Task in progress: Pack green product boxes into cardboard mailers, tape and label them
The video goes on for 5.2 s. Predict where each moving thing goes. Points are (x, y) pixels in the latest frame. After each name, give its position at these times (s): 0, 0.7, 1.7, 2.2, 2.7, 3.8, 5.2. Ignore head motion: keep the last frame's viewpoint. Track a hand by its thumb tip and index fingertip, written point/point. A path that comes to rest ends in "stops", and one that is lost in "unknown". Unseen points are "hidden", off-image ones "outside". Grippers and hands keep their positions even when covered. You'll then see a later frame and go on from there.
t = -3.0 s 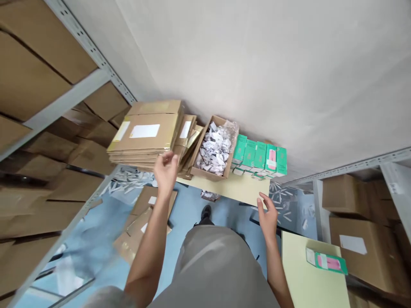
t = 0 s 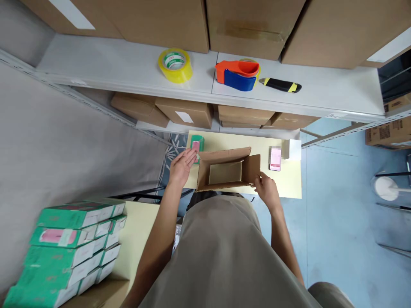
brown cardboard mailer box: (226, 170) (224, 167) (223, 168) (225, 167) (224, 167) (222, 163) (223, 156)
orange and blue tape dispenser: (237, 74) (237, 74) (237, 74) (237, 74) (237, 74) (237, 74) (224, 170)
left hand: (189, 152)/(192, 149) (201, 180)/(201, 172) (210, 172)/(210, 168) (203, 167)/(206, 162) (203, 166)/(210, 163) (206, 156)/(204, 151) (215, 189)/(215, 186)
right hand: (254, 176)/(252, 180) (249, 174)/(247, 165) (244, 170)/(243, 160) (245, 160)/(241, 157) (245, 159)/(235, 163) (240, 154)/(244, 149) (219, 183)/(215, 176)

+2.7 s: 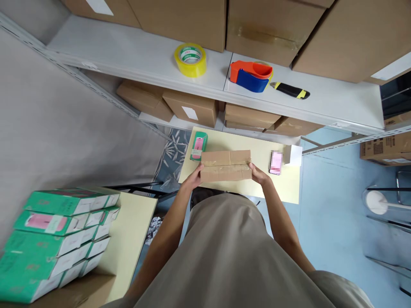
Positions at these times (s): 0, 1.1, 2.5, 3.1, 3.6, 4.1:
brown cardboard mailer box: (226, 166) (225, 161) (226, 155) stops
orange and blue tape dispenser: (251, 75) (251, 75) (228, 167) (214, 178) (205, 174) (225, 168)
left hand: (206, 162)/(212, 161) (210, 153)/(207, 148) (219, 185)/(219, 182) (199, 171)/(202, 168) (189, 163)/(192, 165) (192, 152)/(195, 155)
right hand: (249, 160)/(237, 163) (243, 154)/(247, 151) (224, 179)/(220, 173) (217, 189)/(219, 183) (207, 185)/(212, 181) (217, 168)/(229, 171)

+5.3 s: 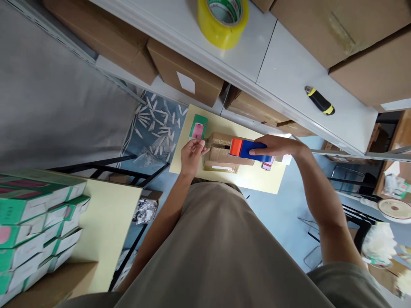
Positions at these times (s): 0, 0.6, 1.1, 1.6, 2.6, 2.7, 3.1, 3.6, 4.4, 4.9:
orange and blue tape dispenser: (251, 150) (239, 152) (236, 155) (247, 155) (252, 161) (251, 163) (253, 166) stops
left hand: (204, 142)/(202, 145) (202, 144)/(200, 148) (208, 145)/(204, 142) (218, 141)/(217, 137) (219, 140)/(214, 134) (219, 141)/(214, 134) (225, 149)/(211, 143) (218, 153)/(214, 147) (206, 150)/(205, 144) (208, 157)/(201, 153)
right hand: (248, 155)/(256, 156) (235, 157)/(243, 157) (232, 159)/(241, 158) (245, 162)/(248, 161) (250, 164)/(251, 162) (250, 168)/(251, 165) (247, 154)/(251, 150) (251, 154)/(250, 152) (255, 156)/(247, 161) (259, 166)/(247, 165)

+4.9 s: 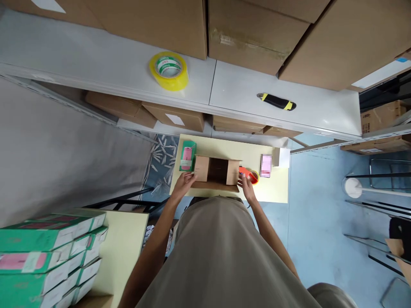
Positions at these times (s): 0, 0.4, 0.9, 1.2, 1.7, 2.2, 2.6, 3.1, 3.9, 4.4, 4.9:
brown cardboard mailer box: (217, 173) (217, 172) (216, 176) (210, 185) (116, 269) outside outside outside outside outside outside
elongated crumpled white paper wad: hidden hidden hidden hidden hidden hidden hidden hidden hidden outside (80, 305)
left hand: (196, 173)/(193, 171) (210, 182)/(194, 162) (192, 189)/(192, 190) (188, 205)/(188, 206) (101, 307)/(106, 303) outside outside outside outside outside outside
right hand: (244, 173)/(237, 175) (225, 175)/(239, 163) (237, 177)/(237, 178) (237, 180)/(236, 186) (154, 239)/(165, 239) (102, 274)/(117, 266) (76, 298)/(91, 272) (81, 298)/(85, 283) (93, 289)/(95, 277) (96, 286)/(98, 276) (94, 290)/(94, 280)

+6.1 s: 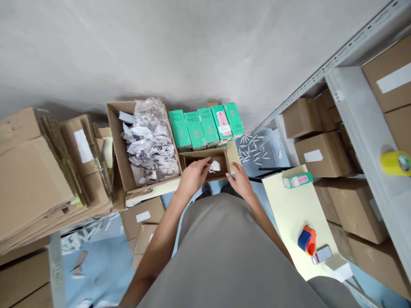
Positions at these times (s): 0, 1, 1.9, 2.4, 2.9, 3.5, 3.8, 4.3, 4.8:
green product box with pink picture: (298, 181) (298, 181) (298, 181) (298, 181) (308, 176) (318, 220) (309, 216) (301, 213) (303, 212)
brown cardboard mailer box: (207, 164) (247, 186) (343, 236) (343, 232) stops
crumpled white paper wad: hidden (227, 181) (311, 213) (307, 209) (307, 209) hidden hidden hidden hidden
elongated crumpled white paper wad: hidden (241, 186) (321, 227) (324, 224) (324, 224) hidden hidden hidden hidden
crumpled white paper wad: (215, 167) (251, 192) (326, 238) (327, 234) (327, 234) hidden hidden hidden hidden
left hand: (207, 169)/(208, 158) (216, 176)/(216, 169) (308, 202)/(309, 196) (297, 187)/(296, 175) (303, 182)/(300, 170) (313, 210)/(324, 209) (306, 205)/(313, 207) (297, 207)/(305, 206) (299, 206)/(309, 207)
right hand: (228, 173)/(226, 163) (260, 208)/(256, 209) (322, 249)/(314, 246) (330, 249)/(323, 245) (342, 251)/(332, 244) (321, 240)/(340, 235) (317, 235)/(321, 224) (305, 231)/(312, 220) (307, 230)/(309, 222)

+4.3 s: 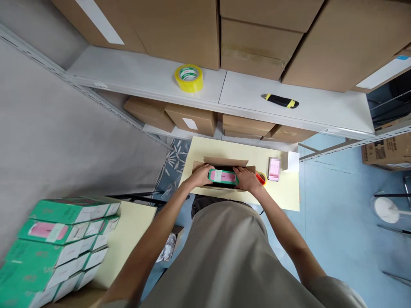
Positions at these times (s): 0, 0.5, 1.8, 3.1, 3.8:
green product box with pink picture: (223, 176) (223, 174) (225, 173) (102, 267) (99, 271)
brown cardboard mailer box: (225, 174) (225, 174) (223, 173) outside (64, 299)
left hand: (211, 182)/(215, 172) (209, 179)/(215, 170) (210, 183)/(206, 176) outside outside
right hand: (237, 186)/(233, 170) (236, 183)/(233, 174) (238, 185)/(238, 178) (115, 245)/(117, 235) (115, 246)/(116, 239)

